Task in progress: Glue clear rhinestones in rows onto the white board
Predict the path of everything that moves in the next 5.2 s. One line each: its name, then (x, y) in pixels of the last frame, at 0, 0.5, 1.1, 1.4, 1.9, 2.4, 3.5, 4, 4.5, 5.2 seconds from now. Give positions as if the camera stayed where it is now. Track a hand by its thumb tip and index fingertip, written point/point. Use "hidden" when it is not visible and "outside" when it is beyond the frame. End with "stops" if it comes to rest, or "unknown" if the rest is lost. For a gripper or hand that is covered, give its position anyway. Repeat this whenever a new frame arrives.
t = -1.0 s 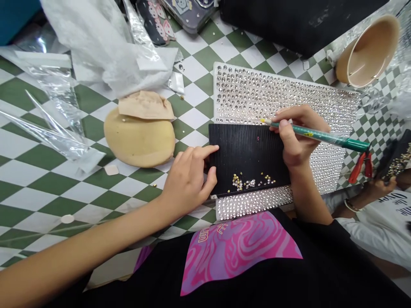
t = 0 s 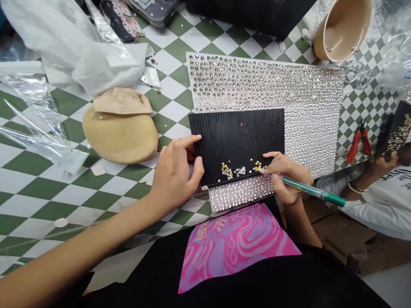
green rhinestone picker pen with yellow tip: (301, 186) (302, 184) (300, 184) (302, 171) (280, 104) (272, 115) (305, 176) (284, 105) (293, 108) (291, 180)
right hand: (271, 177)/(266, 177) (272, 175)/(267, 176) (270, 175)/(265, 174) (273, 159)/(272, 151) (247, 91)/(242, 95) (243, 101)/(238, 102) (273, 162)/(268, 161) (250, 95)/(245, 99) (257, 103)/(250, 104) (260, 178)/(253, 180)

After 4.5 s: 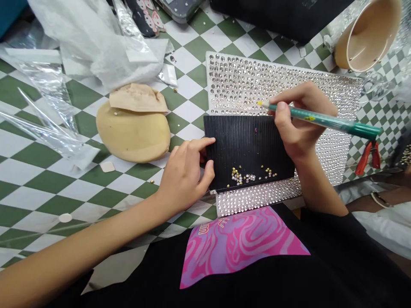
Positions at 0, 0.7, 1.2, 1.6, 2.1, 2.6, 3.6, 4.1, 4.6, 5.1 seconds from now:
green rhinestone picker pen with yellow tip: (319, 119) (306, 192) (316, 125) (296, 124) (310, 125) (302, 195) (301, 117) (301, 117) (301, 183) (294, 188)
right hand: (278, 110)/(272, 110) (271, 186)/(265, 188) (278, 114)/(274, 110) (265, 114)/(262, 113) (274, 117)/(278, 104) (270, 185)/(263, 188) (271, 107)/(263, 113) (270, 107)/(262, 112) (267, 178)/(262, 174) (264, 185)/(258, 188)

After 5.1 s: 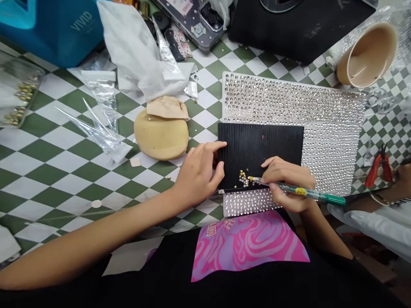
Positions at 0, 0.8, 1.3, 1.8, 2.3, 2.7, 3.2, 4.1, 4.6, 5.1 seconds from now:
green rhinestone picker pen with yellow tip: (297, 190) (314, 117) (296, 122) (328, 167) (307, 193) (339, 146) (297, 125) (306, 193) (307, 195) (320, 126)
right hand: (269, 186)/(264, 189) (281, 108)/(277, 108) (268, 116)/(263, 116) (295, 157)/(293, 151) (278, 187)/(273, 190) (295, 130)/(291, 130) (269, 117)/(262, 121) (276, 188)/(271, 190) (278, 188)/(272, 191) (284, 115)/(279, 117)

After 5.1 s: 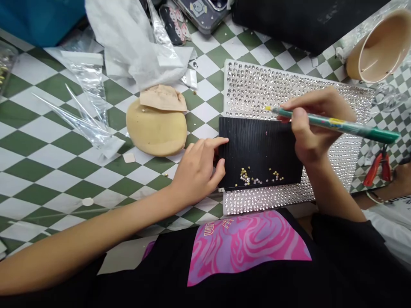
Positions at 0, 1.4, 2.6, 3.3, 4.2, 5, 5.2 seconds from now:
green rhinestone picker pen with yellow tip: (332, 123) (310, 193) (300, 125) (345, 185) (342, 151) (301, 119) (319, 138)
right hand: (292, 110)/(286, 112) (280, 187)/(272, 191) (269, 115)/(265, 114) (306, 172)/(303, 170) (307, 137)/(303, 134) (270, 111)/(266, 114) (278, 134)/(273, 135)

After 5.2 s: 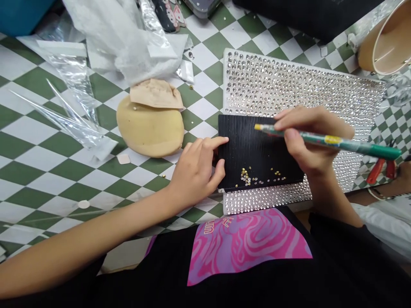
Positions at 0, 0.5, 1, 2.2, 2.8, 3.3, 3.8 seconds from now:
green rhinestone picker pen with yellow tip: (328, 140) (312, 195) (341, 161) (305, 113) (307, 113) (317, 115) (313, 189)
right hand: (282, 134)/(277, 135) (279, 189)/(272, 192) (303, 145)/(298, 144) (274, 104)/(268, 105) (277, 106)/(271, 100) (285, 108)/(279, 98) (273, 187)/(269, 184)

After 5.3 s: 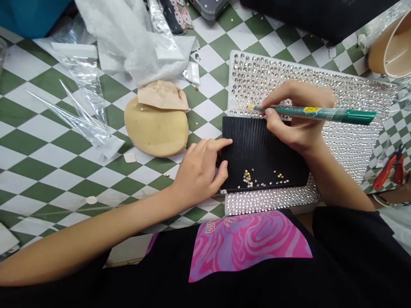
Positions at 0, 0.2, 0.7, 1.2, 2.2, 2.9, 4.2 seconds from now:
green rhinestone picker pen with yellow tip: (311, 112) (335, 121) (305, 198) (306, 201) (310, 116) (331, 161) (307, 120)
right hand: (266, 111)/(262, 114) (279, 119)/(276, 123) (268, 190)/(263, 192) (268, 189)/(263, 192) (267, 109)/(265, 105) (276, 151)/(273, 137) (263, 114)/(258, 109)

